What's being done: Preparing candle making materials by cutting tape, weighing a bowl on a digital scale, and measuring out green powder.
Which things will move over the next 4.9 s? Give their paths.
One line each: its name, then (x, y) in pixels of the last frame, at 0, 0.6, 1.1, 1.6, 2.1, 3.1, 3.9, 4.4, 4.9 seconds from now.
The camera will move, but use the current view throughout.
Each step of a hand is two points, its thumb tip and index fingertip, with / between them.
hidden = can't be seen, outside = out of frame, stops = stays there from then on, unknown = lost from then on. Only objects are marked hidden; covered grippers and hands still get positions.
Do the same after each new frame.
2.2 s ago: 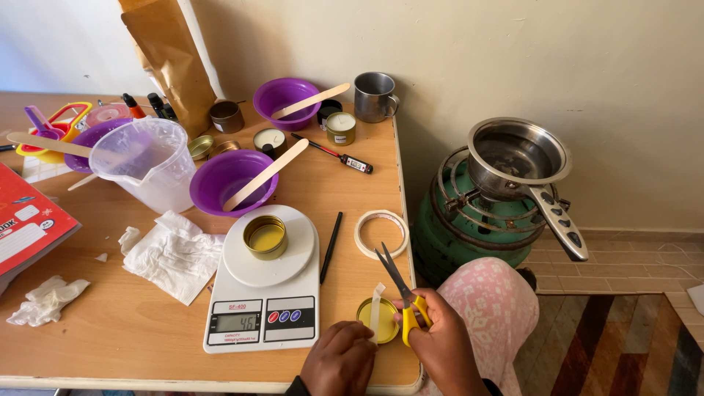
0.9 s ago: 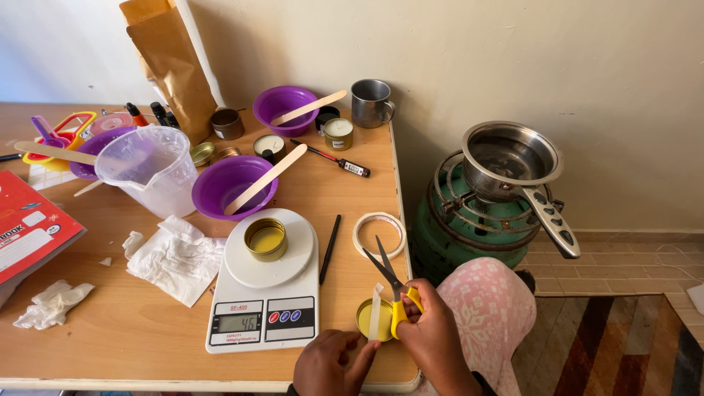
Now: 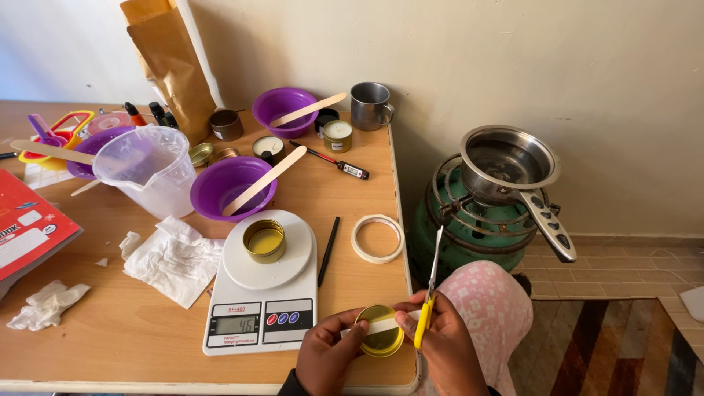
yellow-handled scissors: (430, 291) (440, 294) (441, 296) (405, 360) stops
gold tin lid: (380, 330) (386, 321) (377, 325) (351, 304) (359, 315) (371, 327) stops
strip of white tape: (381, 326) (385, 318) (382, 321) (355, 298) (362, 312) (373, 324) stops
left hand: (365, 323)/(369, 314) (361, 313)/(368, 305) (362, 315)/(374, 309) (350, 313)/(342, 286) (361, 323)/(353, 297) (373, 335)/(359, 307) (372, 336)/(361, 309) stops
right hand: (401, 315)/(411, 305) (410, 312)/(421, 304) (418, 311)/(414, 304) (404, 386)/(401, 384) (399, 381)/(403, 380) (407, 381)/(414, 382) (407, 384)/(411, 382) (406, 387)/(410, 378) (410, 375)/(409, 377)

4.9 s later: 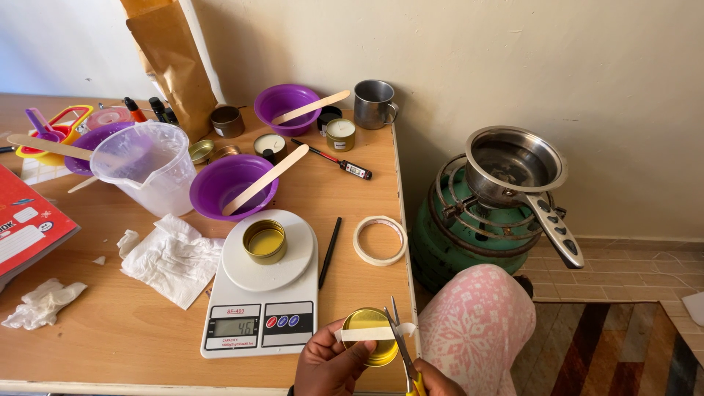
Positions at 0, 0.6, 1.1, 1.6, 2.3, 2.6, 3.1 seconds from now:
yellow-handled scissors: (408, 365) (403, 363) (405, 358) (407, 354) (442, 344) (462, 347) (449, 336)
gold tin lid: (370, 337) (363, 332) (353, 326) (339, 326) (382, 376) (394, 355) (375, 310)
strip of white tape: (372, 333) (365, 328) (353, 323) (338, 322) (392, 374) (405, 355) (379, 313)
left hand: (372, 346)/(363, 317) (363, 341)/(351, 317) (352, 335)/(339, 315) (342, 327)/(325, 291) (386, 370)/(377, 318) (392, 359)/(388, 346) (380, 338)/(362, 294)
right hand: (411, 381)/(409, 383) (396, 390)/(390, 379) unknown

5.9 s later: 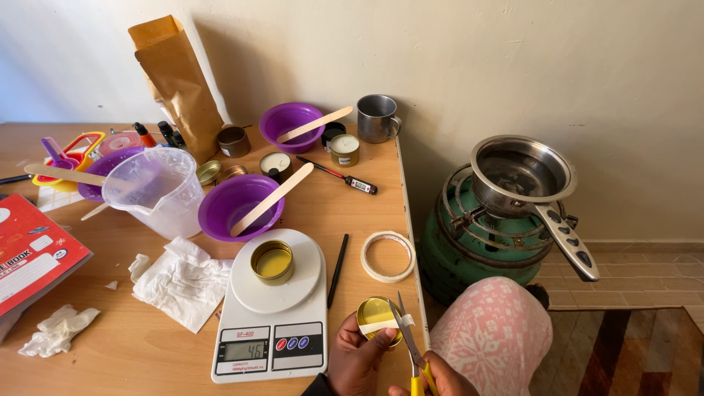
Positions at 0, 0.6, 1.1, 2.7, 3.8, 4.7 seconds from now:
yellow-handled scissors: (415, 358) (416, 360) (418, 362) (431, 362) (482, 342) (458, 378)
gold tin lid: (380, 321) (378, 321) (376, 320) (370, 315) (418, 363) (427, 371)
strip of white tape: (383, 324) (382, 325) (379, 324) (370, 320) (424, 361) (433, 376)
left hand: (394, 330)/(388, 315) (395, 328)/(388, 320) (392, 328)/(385, 313) (381, 324)/(371, 309) outside/(428, 318) outside/(440, 326)
right hand: (390, 391)/(423, 386) (391, 394)/(415, 385) (394, 390)/(403, 377) (406, 387)/(421, 381) (438, 354)/(456, 342) (448, 390)/(455, 378)

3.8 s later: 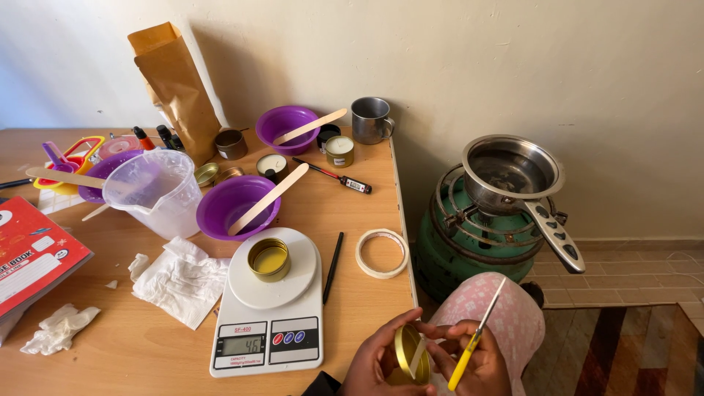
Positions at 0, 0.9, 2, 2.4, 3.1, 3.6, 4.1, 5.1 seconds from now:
yellow-handled scissors: (475, 335) (451, 370) (454, 344) (456, 363) (461, 350) (465, 358) (471, 344) (446, 316)
gold tin lid: (411, 354) (420, 361) outside outside (138, 344) stops
strip of white tape: (418, 354) (427, 368) (410, 389) outside (401, 359) (398, 351) (412, 341) hidden
left hand: (433, 391)/(421, 311) (426, 392)/(433, 319) (398, 395)/(405, 389) outside/(382, 389) (130, 351)/(118, 325) (404, 365)/(393, 359) (403, 323)/(409, 322) (391, 291)/(396, 290)
right hand: (432, 348)/(450, 336) (442, 381)/(449, 371) (421, 375)/(431, 352) outside/(437, 378) (426, 379)/(443, 358) (420, 376)/(440, 356) (426, 351)/(446, 340) (416, 322)/(431, 313)

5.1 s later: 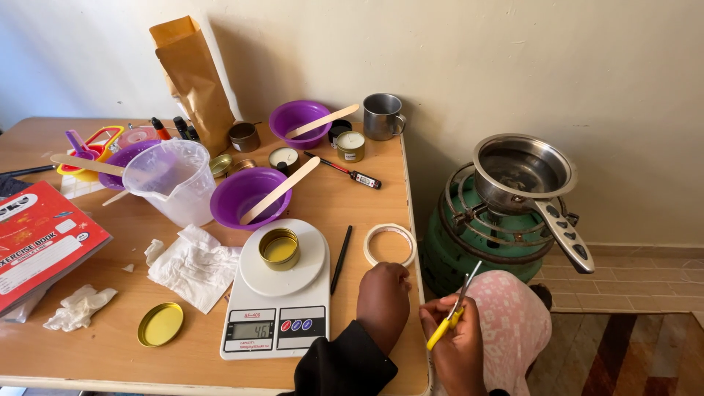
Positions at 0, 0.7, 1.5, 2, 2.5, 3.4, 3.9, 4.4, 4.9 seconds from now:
yellow-handled scissors: (453, 310) (433, 310) (439, 313) (469, 318) (425, 348) (447, 362) (421, 307) (443, 349) (407, 356)
left hand: (398, 284)/(404, 283) (400, 312)/(403, 287) (394, 310)/(401, 275) (387, 340)/(385, 322) (396, 325)/(394, 330) (397, 329)/(403, 338) (136, 281)/(130, 262) (85, 285)/(90, 275) (316, 361)/(348, 321)
right hand: (423, 315)/(438, 306) (416, 324)/(420, 317) (416, 321)/(422, 320) (436, 317)/(445, 314) (405, 337)/(416, 329) (413, 354)/(424, 338) (408, 341)/(434, 299) (435, 316)/(399, 314) (396, 355)/(390, 334)

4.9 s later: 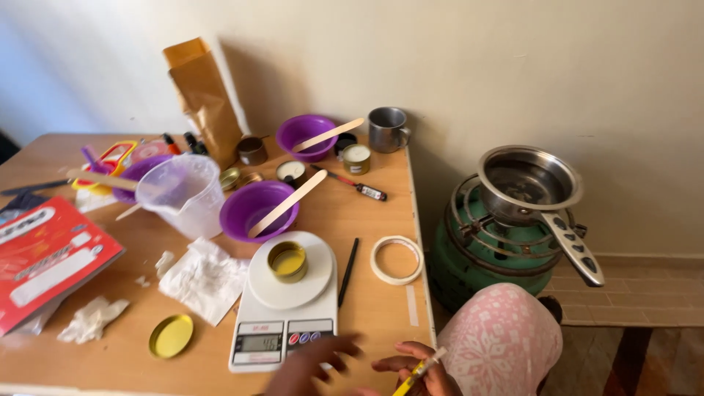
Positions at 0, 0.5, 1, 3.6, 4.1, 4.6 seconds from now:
yellow-handled scissors: (416, 373) (371, 337) (411, 354) hidden hidden (388, 338)
gold tin of yellow wax: (287, 262) (287, 262) (287, 262) (386, 170) (379, 174) (377, 176)
left hand: (324, 378)/(356, 338) (393, 350)/(383, 352) (382, 342)/(374, 355) (393, 180)/(375, 160) (385, 183)/(367, 169) (419, 207)/(397, 176)
right hand: (405, 372)/(398, 350) (403, 385)/(401, 346) (423, 374)/(410, 343) unknown

